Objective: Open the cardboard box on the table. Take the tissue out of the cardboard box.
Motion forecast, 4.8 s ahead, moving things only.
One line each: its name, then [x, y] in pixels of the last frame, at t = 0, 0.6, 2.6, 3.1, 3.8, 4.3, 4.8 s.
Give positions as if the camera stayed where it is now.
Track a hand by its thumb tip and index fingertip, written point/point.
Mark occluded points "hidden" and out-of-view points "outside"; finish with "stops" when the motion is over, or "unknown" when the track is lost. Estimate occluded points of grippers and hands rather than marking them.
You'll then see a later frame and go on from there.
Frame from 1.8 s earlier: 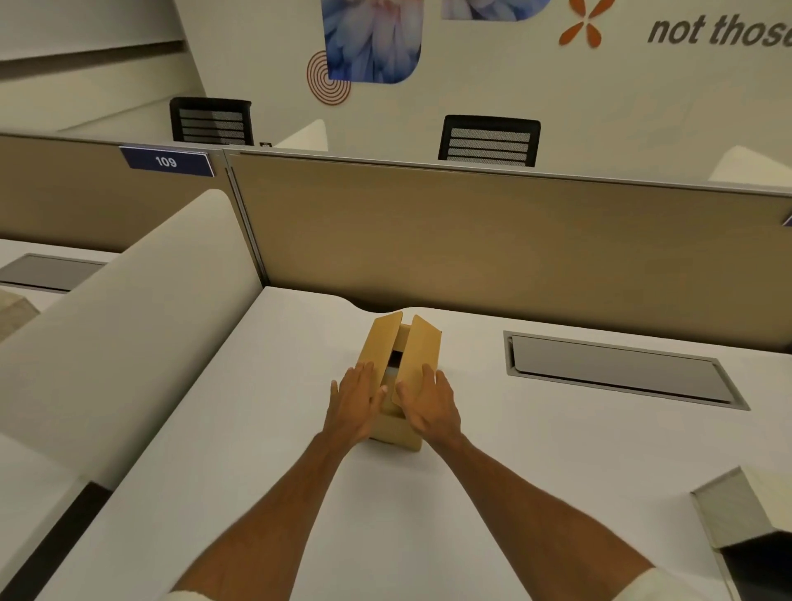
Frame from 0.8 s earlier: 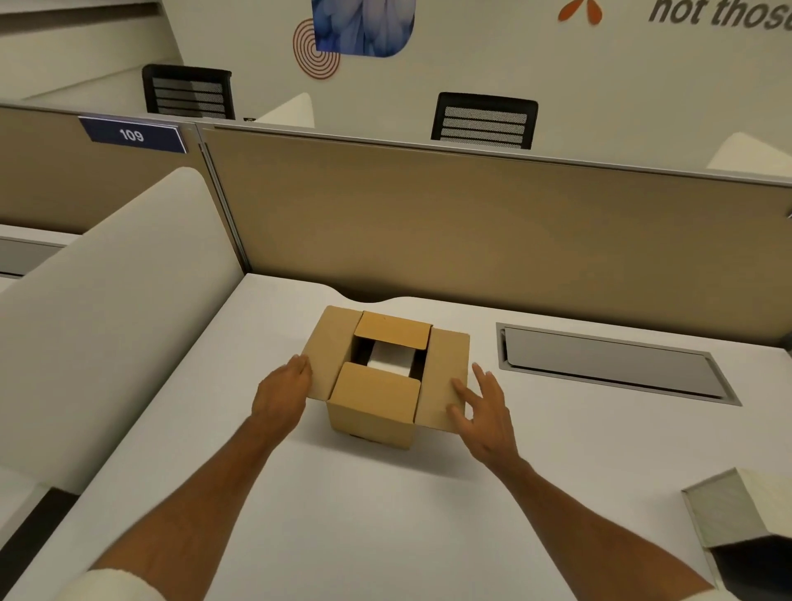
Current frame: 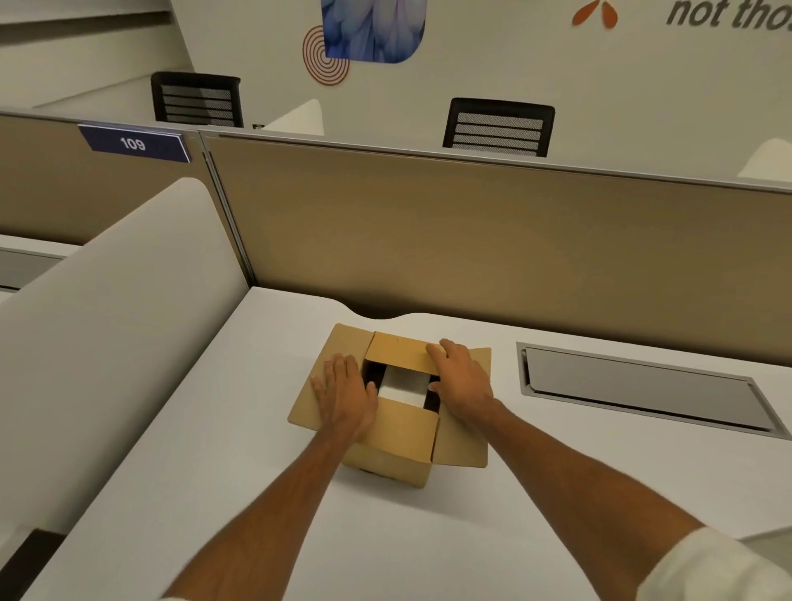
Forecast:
brown cardboard box: [398, 404] [394, 400] [397, 413] [394, 409] [378, 413] [376, 389] [376, 389]
stack of white tissues: [403, 388] [403, 388] [394, 404] [392, 401] [445, 383] [660, 497] outside
left hand: [372, 380]/[349, 354] [365, 464]/[352, 380] [368, 489]/[348, 389] [365, 488]/[344, 388] [366, 489]/[352, 400] [561, 444]/[555, 454] outside
right hand: [431, 379]/[430, 347] [434, 338]/[445, 321] [388, 408]/[402, 408] [376, 400]/[398, 408] [421, 374]/[430, 368] [603, 474]/[581, 450] outside

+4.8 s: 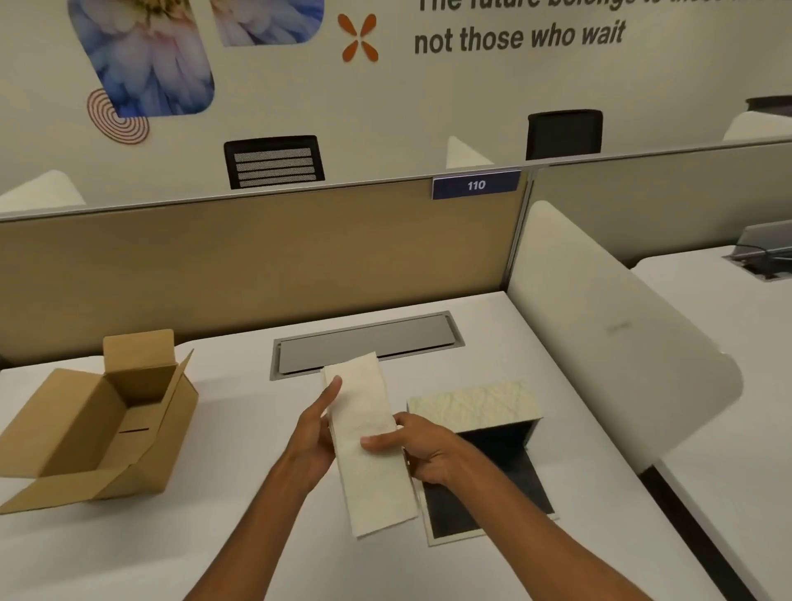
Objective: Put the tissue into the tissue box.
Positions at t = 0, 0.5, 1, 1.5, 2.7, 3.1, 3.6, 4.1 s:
stack of white tissues: [370, 444] [502, 471] [523, 482] [522, 482] [514, 478] stops
left hand: [341, 383]/[358, 394] [426, 428]/[415, 428] [439, 472]/[429, 470] [448, 485]/[430, 494] [442, 486]/[418, 491] [441, 484]/[422, 491] [442, 473]/[422, 487] [435, 479]/[416, 482]
right hand: [359, 444]/[368, 431] [464, 470]/[459, 453] [524, 488]/[515, 470] [520, 459]/[527, 454] [517, 460]/[533, 449] [517, 457]/[533, 447] [518, 435]/[530, 455] [526, 429]/[540, 449]

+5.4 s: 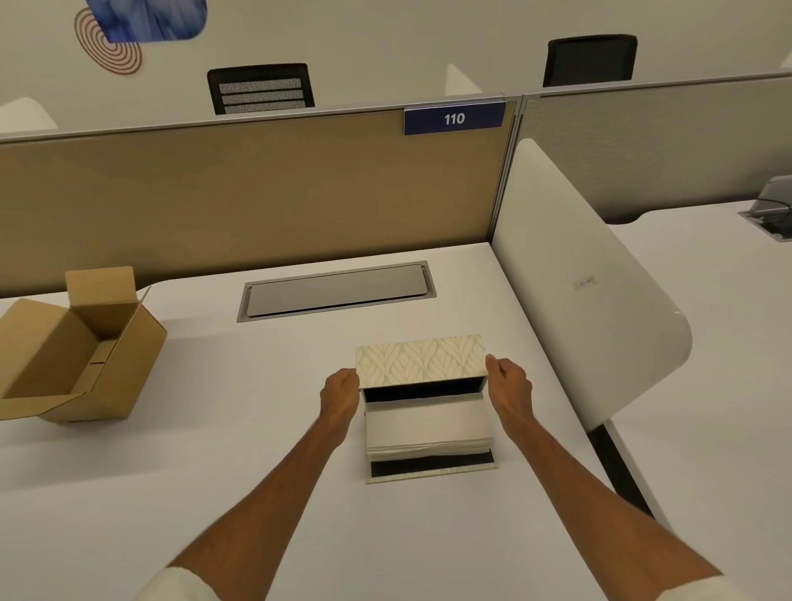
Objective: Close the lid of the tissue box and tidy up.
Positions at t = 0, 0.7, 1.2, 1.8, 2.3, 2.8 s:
patterned cream tissue box: [422, 379] [427, 405] [425, 406] [426, 413] [428, 421] [430, 428]
left hand: [354, 376]/[362, 386] [351, 409]/[360, 421] [366, 405]/[368, 441] [367, 421]/[383, 426] [356, 445]/[374, 449] [352, 440]/[361, 458]
right hand: [492, 359]/[487, 378] [491, 389]/[496, 412] [485, 368]/[503, 409] [484, 395]/[494, 414] [493, 412]/[490, 433] [497, 435]/[489, 455]

